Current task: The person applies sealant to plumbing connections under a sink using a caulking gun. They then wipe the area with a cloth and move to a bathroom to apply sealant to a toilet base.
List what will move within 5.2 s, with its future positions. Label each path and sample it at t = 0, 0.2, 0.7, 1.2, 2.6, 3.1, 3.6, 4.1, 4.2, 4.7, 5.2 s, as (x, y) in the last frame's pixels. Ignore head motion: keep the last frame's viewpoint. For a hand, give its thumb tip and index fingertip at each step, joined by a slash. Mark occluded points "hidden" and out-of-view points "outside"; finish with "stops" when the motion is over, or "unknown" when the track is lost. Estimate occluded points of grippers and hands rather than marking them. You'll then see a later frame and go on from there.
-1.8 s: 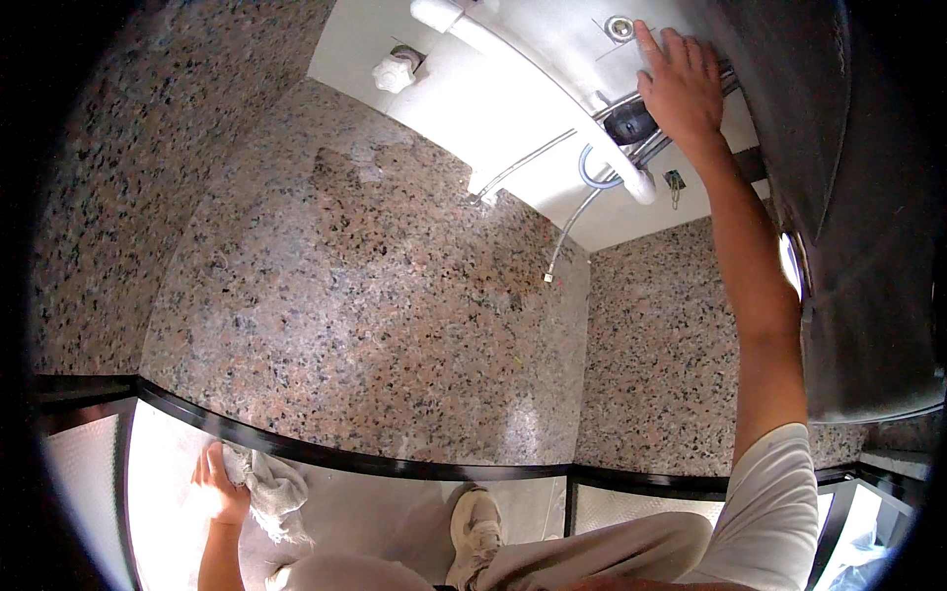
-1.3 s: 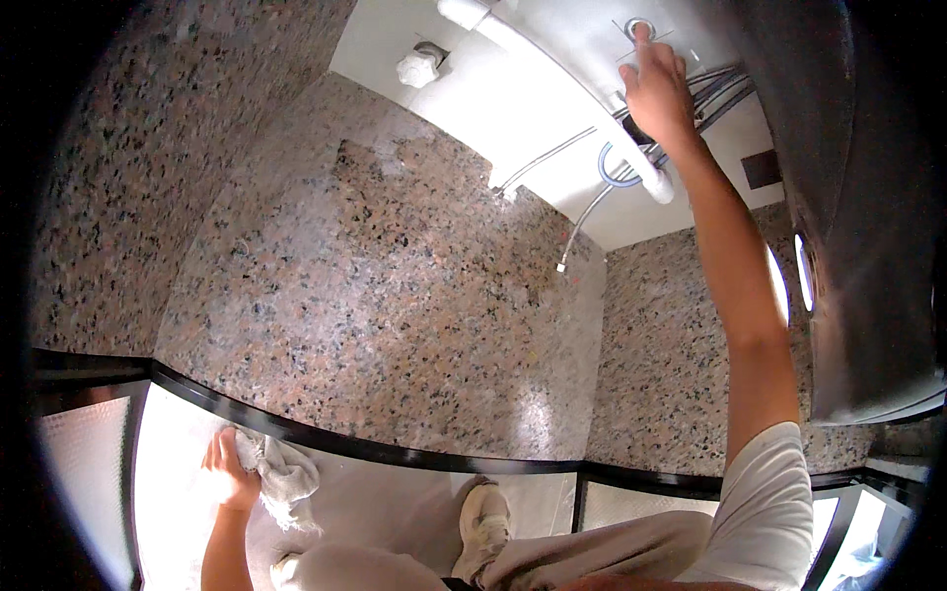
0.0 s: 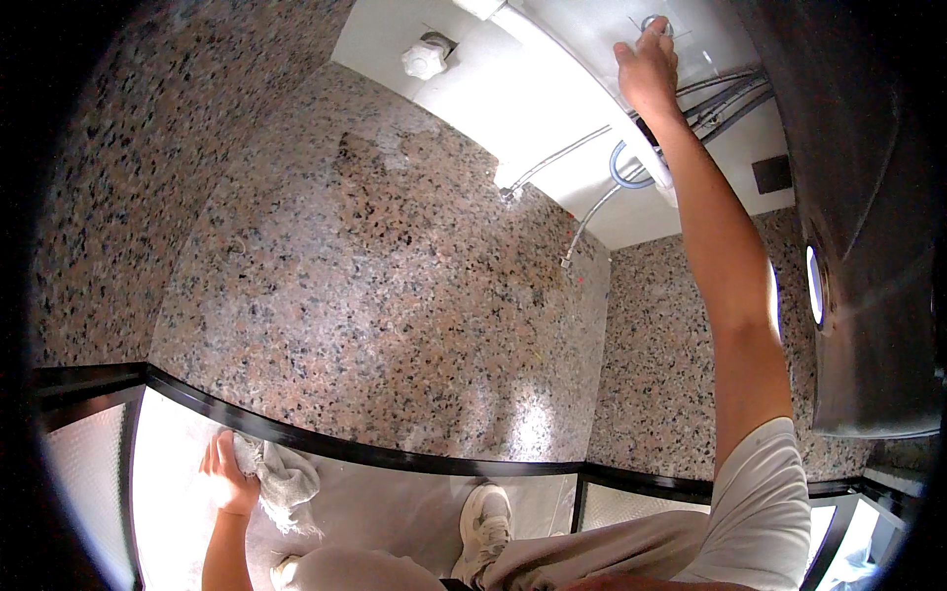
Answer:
white frayed cloth: (281, 479) (281, 480) (281, 479) (281, 480) (242, 470) (208, 489) (230, 532) (211, 490) (209, 491) (261, 459) (251, 439)
left hand: (240, 465)/(228, 434) (241, 465)/(228, 435) (242, 464)/(229, 435) (241, 463)/(229, 434) (215, 447)/(238, 439) (206, 513)/(191, 502) (179, 513)/(193, 500) (176, 487)/(210, 464) (174, 491)/(205, 463) (266, 494)/(253, 470) (245, 464)/(234, 445)
right hand: (619, 45)/(664, 21) (619, 47)/(659, 21) (620, 49)/(653, 18) (619, 56)/(646, 25) (349, 559)/(260, 506) (239, 540)/(263, 431) (280, 462)/(286, 359) (263, 535)/(230, 490) (267, 533)/(237, 490) (298, 519)/(299, 502) (581, 126)/(622, 82)

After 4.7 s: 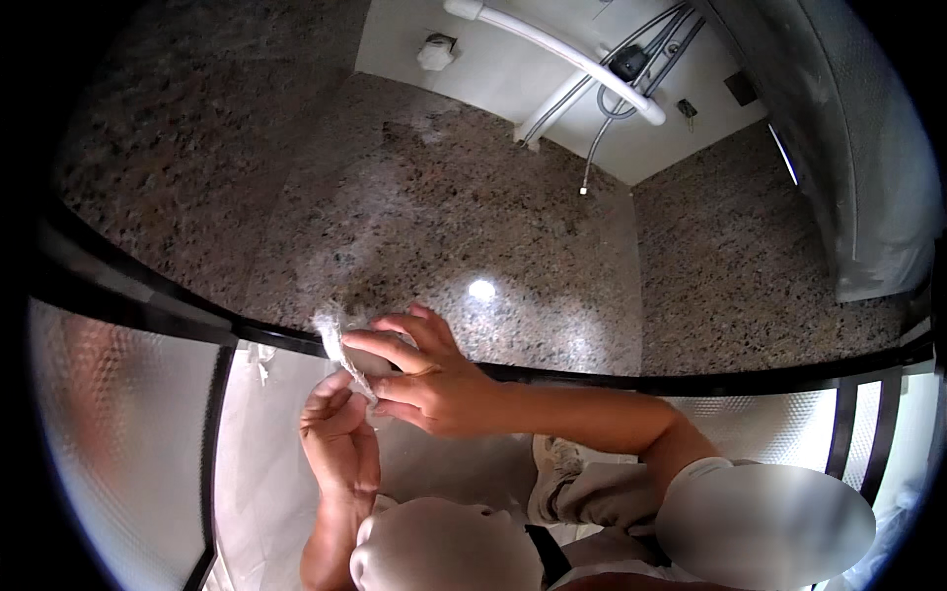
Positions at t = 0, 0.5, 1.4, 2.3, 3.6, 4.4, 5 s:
white frayed cloth: (352, 362) (341, 358) (373, 345) (375, 346) (319, 350) (343, 350) (345, 353)
left hand: (354, 398)/(344, 375) (335, 382)/(325, 365) (376, 373)/(371, 355) (374, 376)/(375, 359) (330, 385)/(315, 374) (346, 376)/(331, 364) (348, 375)/(334, 364)
right hand: (383, 413)/(385, 395) (558, 77)/(580, 40) (599, 7)/outside (607, 10)/outside (346, 386)/(334, 380) (614, 35)/(611, 4) (587, 23)/outside

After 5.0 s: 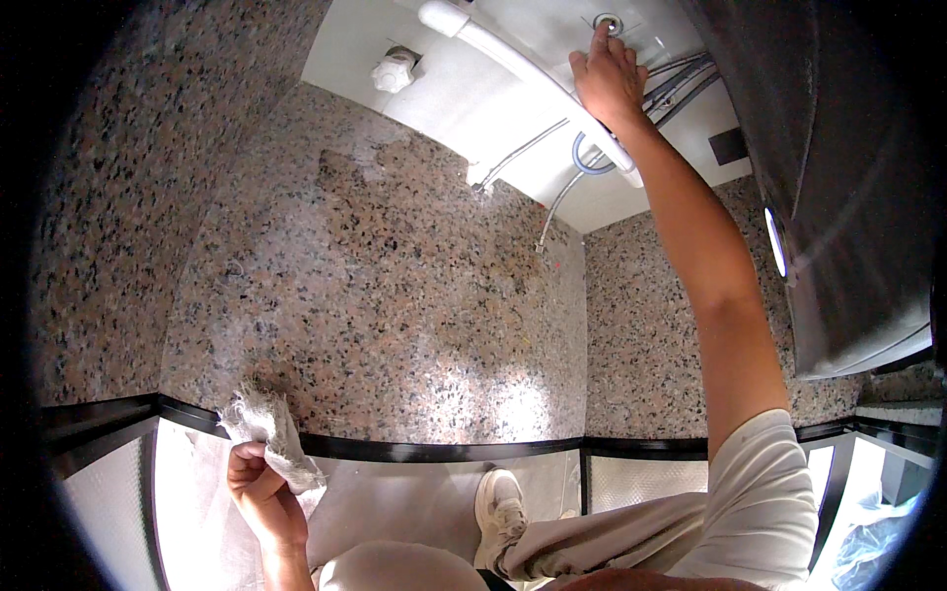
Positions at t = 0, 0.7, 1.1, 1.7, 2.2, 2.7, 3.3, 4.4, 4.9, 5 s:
white frayed cloth: (275, 439) (274, 436) (273, 435) (273, 434) (273, 433) (274, 432) (271, 434) (500, 340) (540, 282) (512, 266)
left hand: (280, 463)/(265, 453) (283, 465)/(267, 454) (281, 466)/(266, 454) (282, 464)/(266, 452) (282, 466)/(266, 453) (283, 464)/(267, 452) (282, 467)/(266, 455) (475, 323)/(478, 284) (563, 175)/(559, 157) (507, 196)/(494, 173)
right hand: (577, 56)/(608, 27) (574, 52)/(607, 23) (574, 54)/(603, 25) (577, 58)/(605, 30) (580, 60)/(607, 33) (581, 60)/(614, 37) (581, 60)/(622, 34) (600, 345)/(522, 304) (593, 259)/(560, 265) (550, 263)/(527, 264)

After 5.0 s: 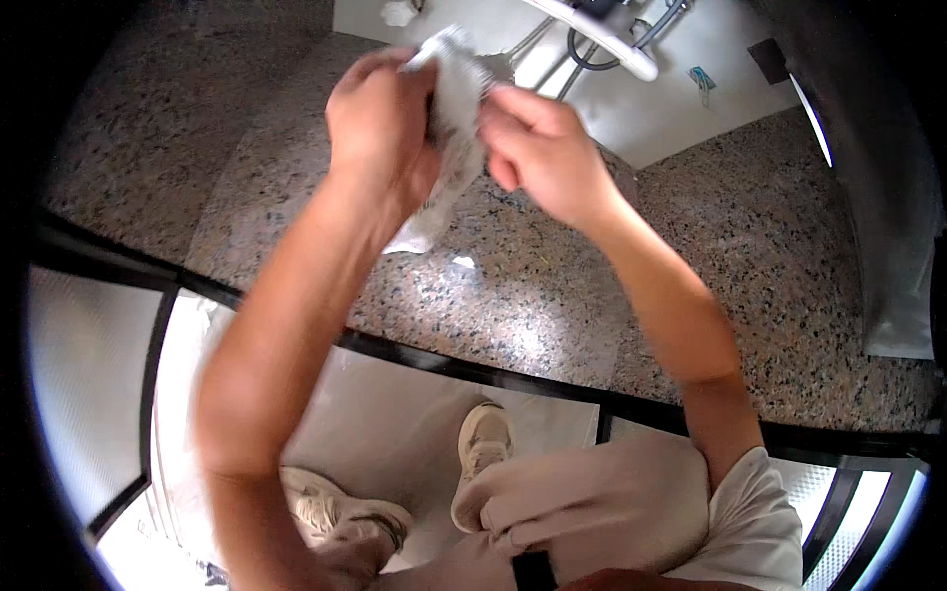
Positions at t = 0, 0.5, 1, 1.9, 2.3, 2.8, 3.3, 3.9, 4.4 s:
white frayed cloth: (450, 133) (513, 145) (522, 166) (498, 172) stops
left hand: (434, 67)/(430, 55) (505, 135)/(482, 114) (516, 170)/(498, 141) (489, 166)/(473, 138) (476, 163)/(461, 142) (480, 162)/(465, 137) (484, 164)/(471, 138) (486, 164)/(473, 137) (491, 166)/(479, 139)
right hand: (480, 122)/(466, 131) (527, 176)/(528, 170) (536, 207)/(545, 201) (505, 238)/(501, 203) (629, 36)/outside outside outside outside outside

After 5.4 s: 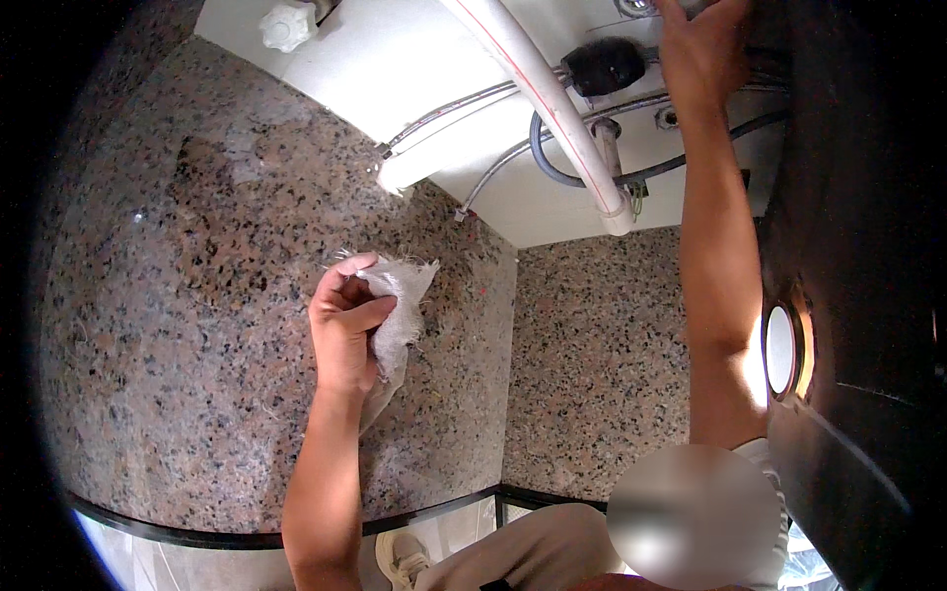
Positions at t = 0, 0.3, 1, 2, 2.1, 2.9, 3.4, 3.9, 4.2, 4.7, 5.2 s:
white frayed cloth: (395, 315) (400, 316) (400, 359) (407, 412) (406, 418) (438, 330) (423, 309) (389, 310) (394, 314) (395, 314) (397, 330)
left hand: (387, 303)/(376, 258) (396, 303)/(383, 255) (372, 354)/(357, 263) (405, 409)/(383, 387) (388, 413)/(372, 389) (471, 327)/(468, 330) (448, 308)/(450, 308) (401, 325)/(402, 312) (400, 327)/(399, 315) (400, 326)/(405, 306) (387, 325)/(390, 294)
right hand: outside outside (435, 392)/(483, 262) (450, 420)/(477, 310) (465, 424)/(487, 315) (494, 401)/(474, 375) (477, 392)/(461, 361) (419, 405)/(422, 383) (412, 398)/(424, 378) (408, 402)/(421, 383) (670, 74)/(701, 38)

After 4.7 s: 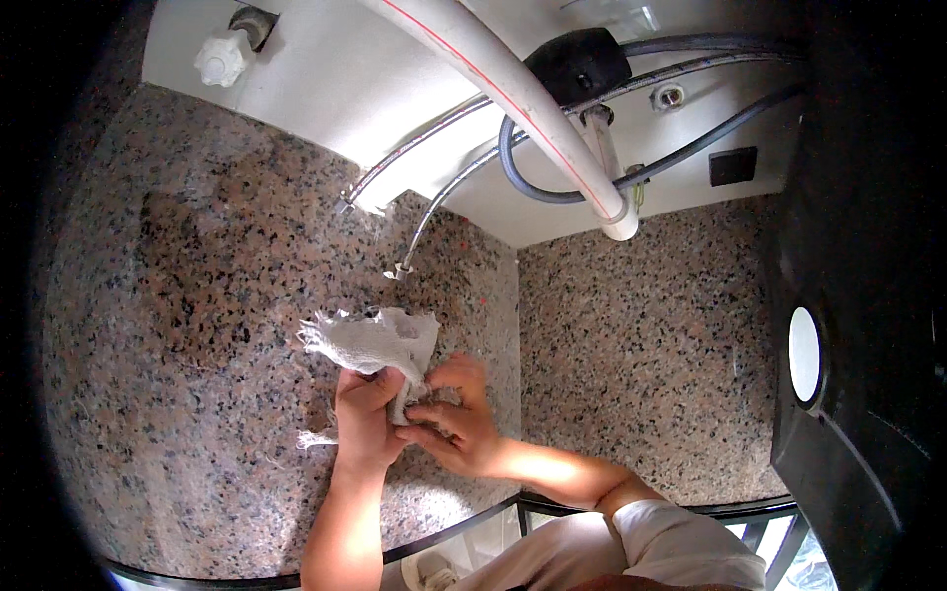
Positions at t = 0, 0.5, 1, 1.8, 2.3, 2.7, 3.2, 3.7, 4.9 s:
white frayed cloth: (385, 347) (389, 364) (391, 367) (394, 365) (395, 365) (397, 365) (398, 365) (401, 365) (378, 369)
left hand: (391, 360)/(394, 336) (377, 361)/(377, 325) (386, 363)/(387, 328) (392, 368)/(392, 328) (395, 369)/(397, 327) (394, 371)/(396, 328) (396, 374)/(398, 329) (397, 372)/(400, 330) (386, 365)/(374, 332)
right hand: (410, 437)/(421, 416) (662, 46)/(693, 0) (657, 9)/outside (641, 2)/outside (642, 6)/outside (640, 10)/outside (638, 7)/outside outside (524, 306)/(539, 273)

